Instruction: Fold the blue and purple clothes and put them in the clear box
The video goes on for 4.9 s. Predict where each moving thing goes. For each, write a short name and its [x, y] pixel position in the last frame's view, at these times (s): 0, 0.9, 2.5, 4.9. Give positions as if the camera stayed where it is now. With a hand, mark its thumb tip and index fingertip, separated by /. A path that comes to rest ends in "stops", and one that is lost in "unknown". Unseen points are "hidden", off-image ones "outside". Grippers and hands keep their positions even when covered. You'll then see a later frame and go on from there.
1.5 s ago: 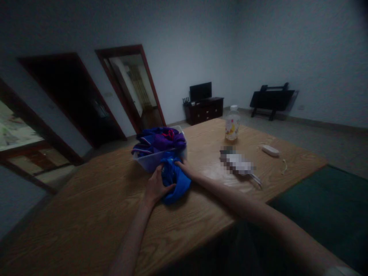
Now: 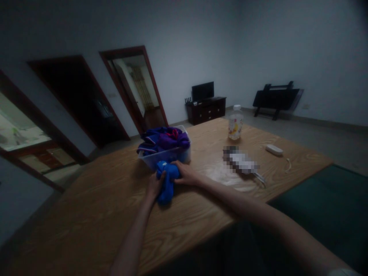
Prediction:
blue garment: [167, 180] [169, 178] [166, 178] [175, 180]
left hand: [165, 171]/[165, 175] [169, 176]/[162, 166] [160, 166]/[164, 166] [173, 174]/[170, 164]
right hand: [172, 182]/[171, 165] [174, 177]/[176, 166] [173, 187]/[165, 168] [178, 170]/[176, 168]

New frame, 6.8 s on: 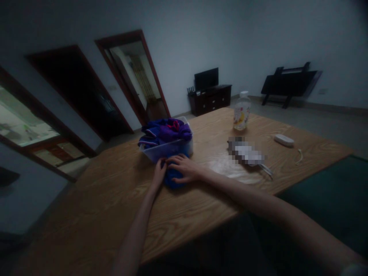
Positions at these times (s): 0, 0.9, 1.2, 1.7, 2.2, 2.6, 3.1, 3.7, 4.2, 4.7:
blue garment: [173, 175] [181, 167] [176, 167] [174, 167] [174, 166] [171, 168] [178, 167] [174, 169] [178, 168] [174, 168]
left hand: [167, 161]/[167, 159] [181, 166]/[178, 163] [168, 160]/[169, 162] [165, 162]/[166, 159] [170, 163]/[168, 161] [167, 161]/[170, 160] [175, 164]/[171, 157] [169, 161]/[169, 159] [174, 164]/[169, 156] [169, 162]/[171, 158]
right hand: [173, 180]/[168, 169] [179, 153]/[179, 156] [173, 169]/[172, 160] [173, 163]/[172, 157] [172, 168]/[171, 156] [174, 167]/[166, 162] [176, 157]/[173, 154] [176, 165]/[168, 155] [175, 157]/[174, 151] [176, 165]/[169, 153]

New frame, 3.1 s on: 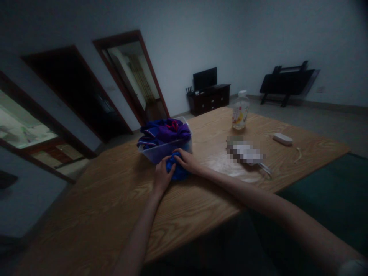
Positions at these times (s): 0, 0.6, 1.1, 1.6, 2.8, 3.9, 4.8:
right hand: [175, 157]/[173, 154] [176, 165]/[167, 156] [175, 158]/[173, 152] [175, 165]/[168, 153] stops

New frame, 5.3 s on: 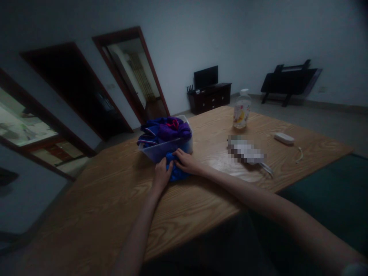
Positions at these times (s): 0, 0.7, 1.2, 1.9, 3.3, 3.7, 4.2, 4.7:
left hand: [172, 162]/[171, 161] [176, 164]/[169, 156] [173, 162]/[170, 158] [179, 166]/[173, 154] [175, 162]/[172, 157] [173, 161]/[171, 157] stops
right hand: [175, 162]/[172, 158] [177, 154]/[175, 154] [175, 160]/[173, 154] [176, 155]/[177, 155] [176, 158]/[175, 154] stops

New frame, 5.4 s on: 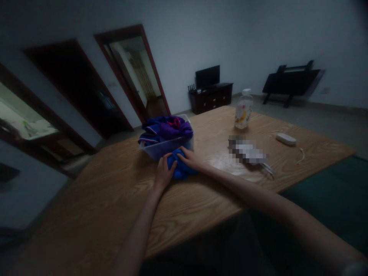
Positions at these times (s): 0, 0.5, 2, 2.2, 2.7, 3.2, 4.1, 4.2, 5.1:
blue garment: [180, 165] [182, 164] [178, 161] [175, 160] [173, 160] [181, 160] [175, 161] [175, 161] [179, 162]
left hand: [176, 162]/[172, 154] [183, 168]/[179, 154] [175, 168]/[176, 154] [173, 166]/[171, 153] [174, 162]/[168, 152] [182, 169]/[179, 154] [175, 164]/[170, 155] [175, 164]/[170, 155] [181, 173]/[171, 153]
right hand: [177, 154]/[177, 154] [180, 151]/[178, 149] [177, 160]/[177, 150] [174, 168]/[172, 150] [178, 169]/[171, 151] unknown

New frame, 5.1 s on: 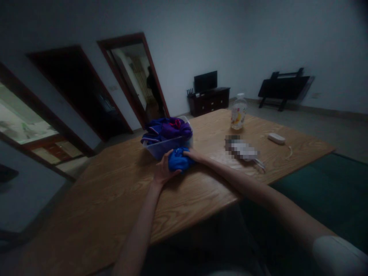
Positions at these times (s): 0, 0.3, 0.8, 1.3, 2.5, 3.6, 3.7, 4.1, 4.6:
blue garment: [179, 159] [177, 159] [171, 159] [176, 156] [176, 163] stops
left hand: [182, 169]/[172, 150] [175, 164]/[172, 155] [166, 157]/[167, 160] [177, 161]/[166, 149] [171, 157]/[170, 155] [178, 160]/[176, 155] [178, 159]/[175, 155] stops
right hand: [182, 151]/[180, 150] [180, 155]/[179, 149] [177, 167]/[172, 153] [181, 159]/[182, 157] [177, 163]/[174, 152] stops

